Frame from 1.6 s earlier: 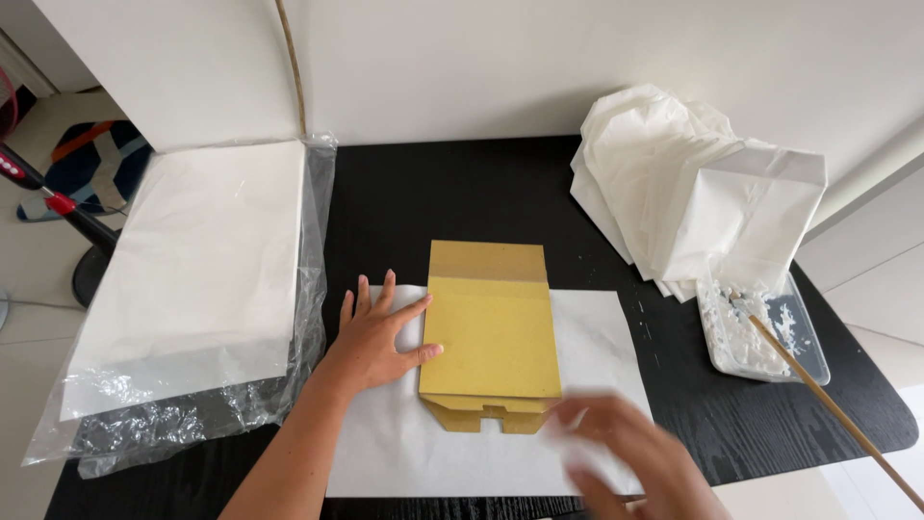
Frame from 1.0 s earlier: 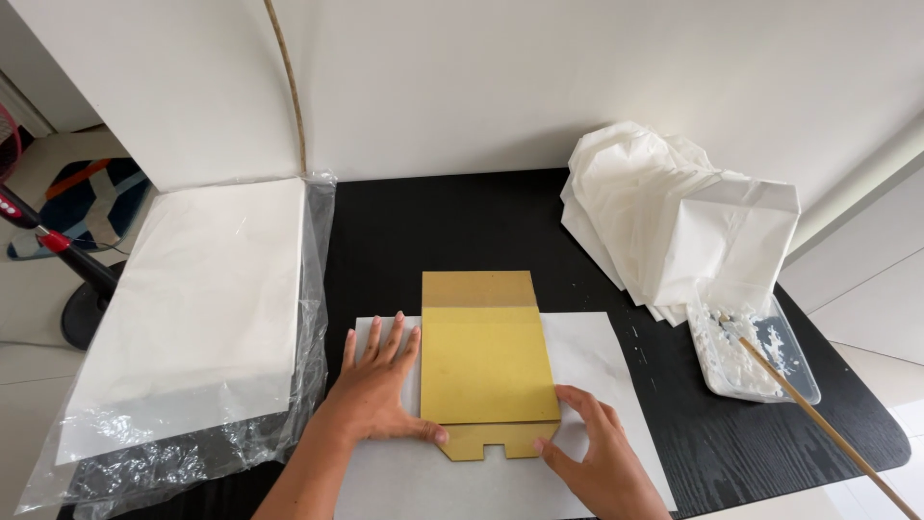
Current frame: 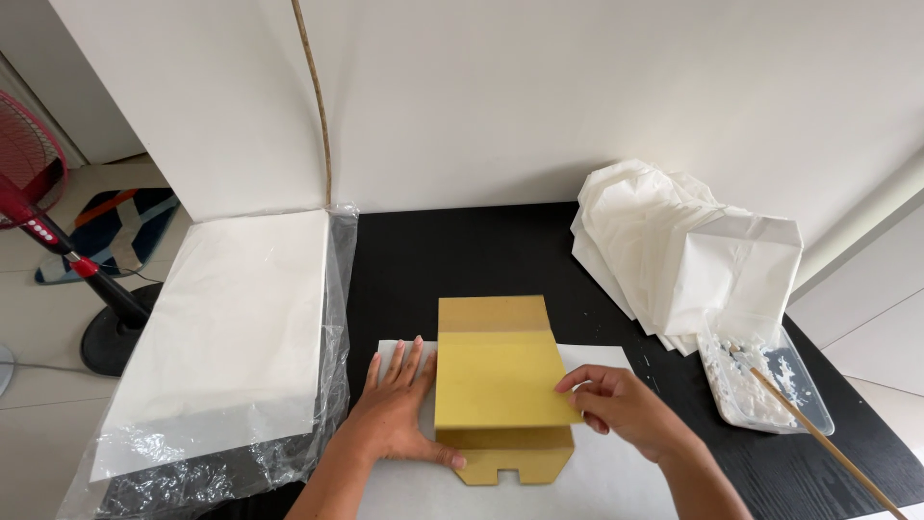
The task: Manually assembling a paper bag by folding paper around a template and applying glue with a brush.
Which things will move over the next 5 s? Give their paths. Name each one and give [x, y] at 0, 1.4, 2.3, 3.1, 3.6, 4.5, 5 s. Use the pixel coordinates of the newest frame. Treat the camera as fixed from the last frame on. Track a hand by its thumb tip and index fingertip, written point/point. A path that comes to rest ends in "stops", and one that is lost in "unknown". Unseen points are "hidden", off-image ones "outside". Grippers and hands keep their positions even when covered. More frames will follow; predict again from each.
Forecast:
yellow cardboard template: [501, 387] [502, 374] [502, 375] [511, 365] stops
white paper sheet: [498, 498] [498, 498] [415, 462] [413, 445] [431, 437] [497, 448] [505, 439]
left hand: [464, 472]/[432, 349] [441, 399]/[390, 336] [438, 380]/[384, 341] [403, 370]/[400, 389] [434, 354]/[441, 363] [484, 408]/[458, 358] [474, 415]/[452, 358]
right hand: [576, 398]/[560, 397] [529, 373]/[531, 322] [528, 375]/[529, 327] [531, 380]/[532, 325] [527, 381]/[529, 326] [530, 388]/[534, 328] [528, 392]/[540, 331]

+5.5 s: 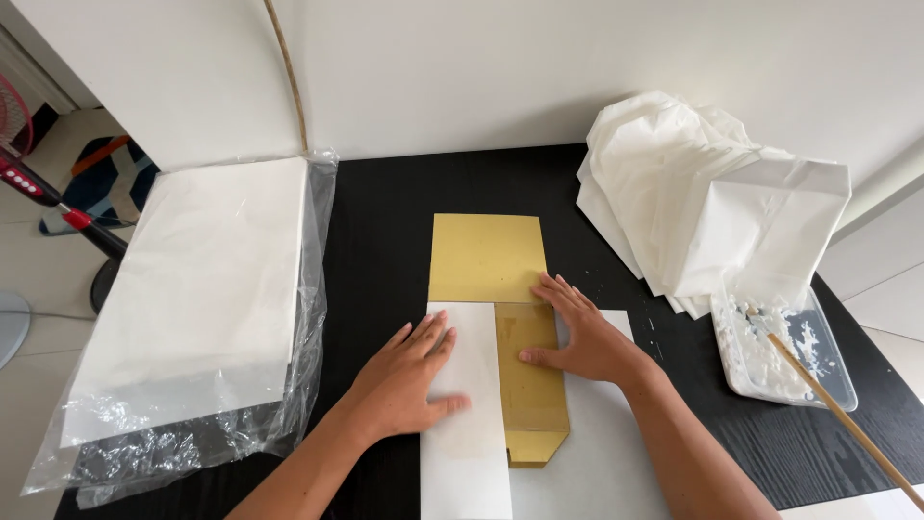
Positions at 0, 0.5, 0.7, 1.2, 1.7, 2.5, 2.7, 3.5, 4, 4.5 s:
white paper sheet: [482, 415] [484, 424] [487, 422] [485, 425] [484, 425] [492, 435] [493, 434] [515, 422] [596, 423] [595, 428]
left hand: [469, 408]/[453, 330] [467, 501]/[468, 352] outside/[472, 356] outside/[471, 379] [458, 406]/[438, 333] outside/[463, 350] outside/[464, 352] [506, 435]/[456, 342] [504, 435]/[470, 332] [502, 434]/[477, 333]
right hand: [522, 359]/[533, 291] [521, 360]/[529, 292] [520, 362]/[528, 292] [519, 362]/[527, 293] [517, 365]/[529, 296] [538, 351]/[545, 285] [591, 356]/[612, 297] [592, 507]/[652, 451] [650, 409]/[646, 424] [633, 368]/[598, 359]

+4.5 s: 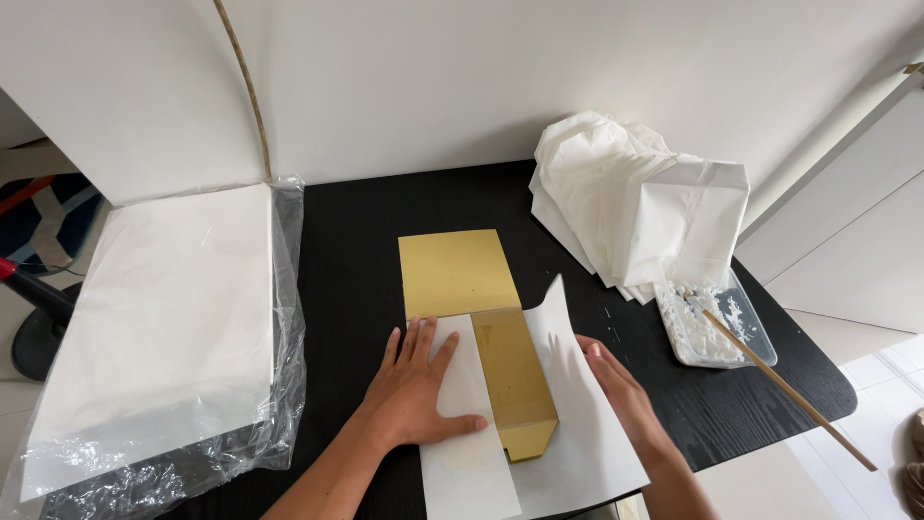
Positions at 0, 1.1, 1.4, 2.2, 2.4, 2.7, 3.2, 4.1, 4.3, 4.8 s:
white paper sheet: [570, 404] [499, 435] [500, 429] stops
left hand: [488, 422]/[454, 333] [498, 413]/[484, 347] [490, 402]/[472, 337] [488, 426]/[459, 333] [495, 424]/[467, 335] [498, 421]/[484, 340] [495, 392]/[482, 344] [486, 381]/[489, 342] [490, 382]/[488, 343] [499, 398]/[484, 346]
right hand: [597, 345]/[566, 343] [507, 394]/[506, 354] [511, 415]/[515, 358] [506, 407]/[522, 347] [504, 405]/[521, 346] [500, 403]/[512, 348] [490, 402]/[510, 345] [512, 468]/[526, 394] [510, 477]/[524, 398] [507, 482]/[521, 399]

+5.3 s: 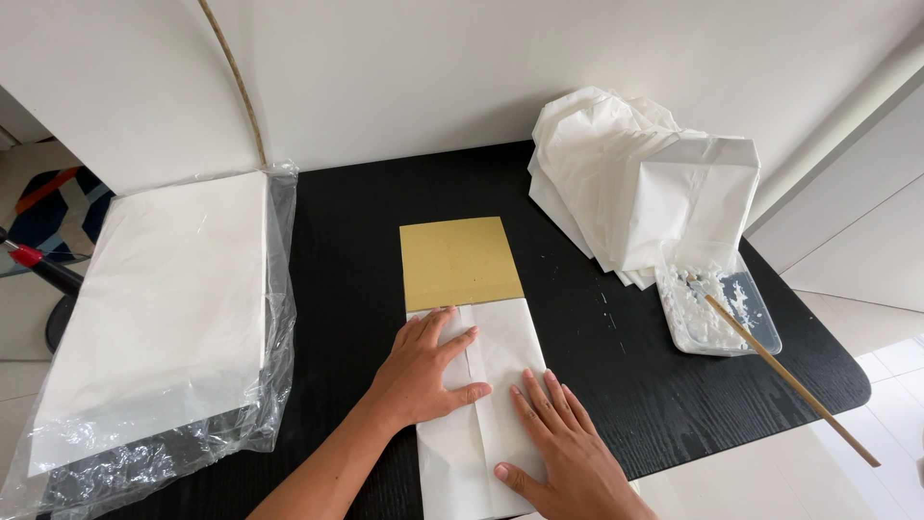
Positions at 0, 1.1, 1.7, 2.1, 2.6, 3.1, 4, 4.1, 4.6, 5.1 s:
left hand: [488, 388]/[474, 331] [492, 390]/[471, 327] [490, 386]/[469, 325] [486, 386]/[468, 324] [485, 390]/[468, 325] [485, 389]/[468, 324] [486, 388]/[468, 324] [486, 389]/[468, 325] [482, 383]/[467, 322] [458, 336]/[464, 320]
right hand: [491, 466]/[508, 382] [495, 482]/[515, 394] outside/[553, 468] [561, 426]/[551, 383] [558, 500]/[542, 400] [539, 396]/[532, 346] [511, 346]/[516, 305] [510, 356]/[517, 308] [548, 488]/[545, 428] [473, 441]/[442, 403]

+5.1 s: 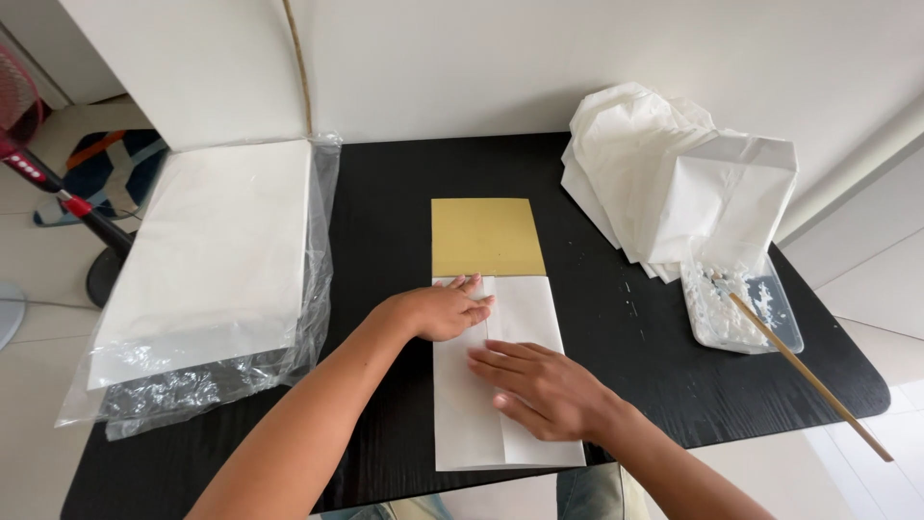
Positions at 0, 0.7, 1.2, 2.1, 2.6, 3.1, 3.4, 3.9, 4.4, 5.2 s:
white paper sheet: [498, 370] [500, 373] [500, 374] [577, 360] [584, 342] [579, 341] [579, 344] stops
long wooden glue brush: [806, 373] [806, 373] [806, 373] [806, 373] [866, 362] [813, 381] [845, 410] [778, 364] [707, 334] [707, 328]
left hand: [487, 312]/[492, 299] [490, 329]/[491, 302] [493, 317]/[495, 284] [585, 320]/[558, 259] [579, 303]/[554, 255] [591, 290]/[581, 249] [578, 280]/[579, 267] [575, 274]/[582, 258] [574, 276]/[579, 256] [575, 278]/[566, 284]
right hand: [497, 404]/[469, 368] [454, 508]/[410, 480] [548, 467]/[542, 411] [783, 430]/[835, 428] [915, 410]/[896, 401] [883, 433]/[856, 420] [919, 465]/[899, 456] [864, 432]/[842, 416] [766, 376]/[747, 366] [763, 362]/[742, 353]

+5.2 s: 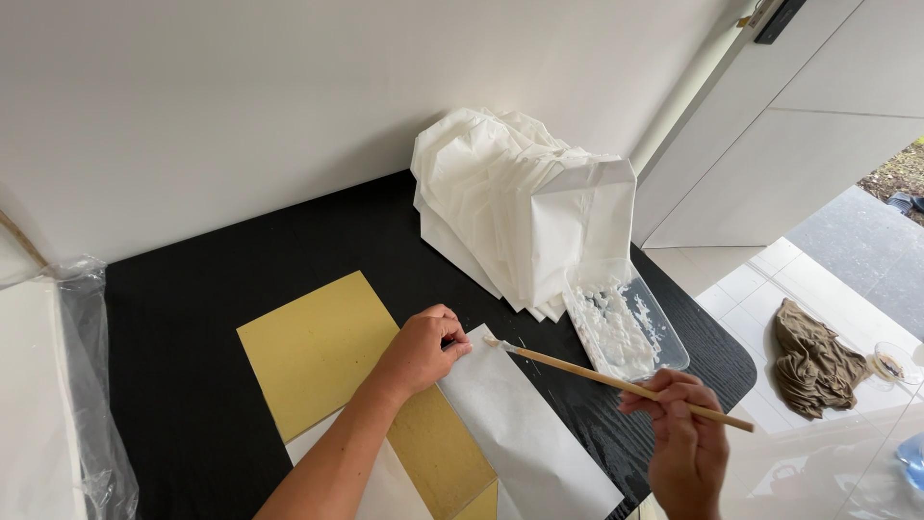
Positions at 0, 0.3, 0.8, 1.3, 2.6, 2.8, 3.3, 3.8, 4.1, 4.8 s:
long wooden glue brush: [618, 384] [606, 370] [610, 374] [613, 378] [656, 418] [639, 398] [653, 391] [654, 403] [639, 419] [634, 422]
left hand: [469, 347]/[461, 358] [468, 347]/[462, 357] [468, 346]/[461, 356] [473, 350]/[461, 355] [481, 365]/[466, 345] stops
right hand: [674, 401]/[655, 400] [661, 387]/[638, 386] [665, 390]/[644, 389] [661, 392]/[639, 392] [702, 431]/[681, 437] [687, 414]/[668, 420] [709, 406]/[689, 400] [705, 417]/[694, 413] [684, 432]/[678, 427] [676, 431]/[668, 430]

